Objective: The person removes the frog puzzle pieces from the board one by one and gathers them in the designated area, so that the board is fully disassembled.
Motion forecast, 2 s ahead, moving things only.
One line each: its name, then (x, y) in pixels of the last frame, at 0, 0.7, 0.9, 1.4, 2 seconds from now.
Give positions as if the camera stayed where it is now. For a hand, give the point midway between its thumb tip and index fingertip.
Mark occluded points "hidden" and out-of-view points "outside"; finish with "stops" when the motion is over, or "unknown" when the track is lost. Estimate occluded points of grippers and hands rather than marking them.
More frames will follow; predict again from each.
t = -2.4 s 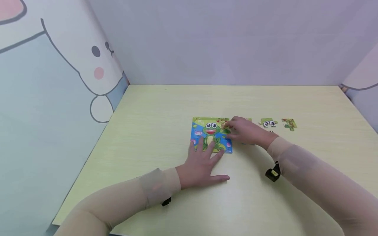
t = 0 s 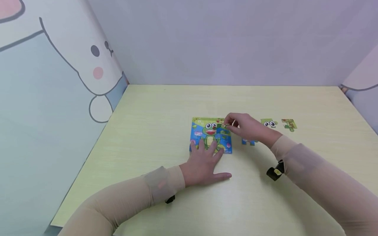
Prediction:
blue and green side puzzle piece: (221, 130) (258, 130) (275, 134) (296, 140) (293, 142)
left hand: (229, 164) (228, 163) (228, 163) (228, 163) (215, 162)
right hand: (227, 128) (265, 128) (282, 130) (305, 135) (286, 128)

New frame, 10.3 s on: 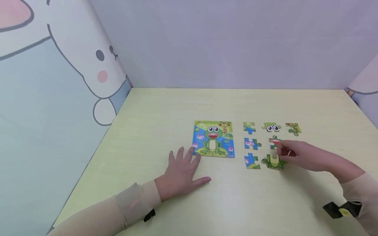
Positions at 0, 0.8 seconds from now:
right hand: (281, 159) (260, 151)

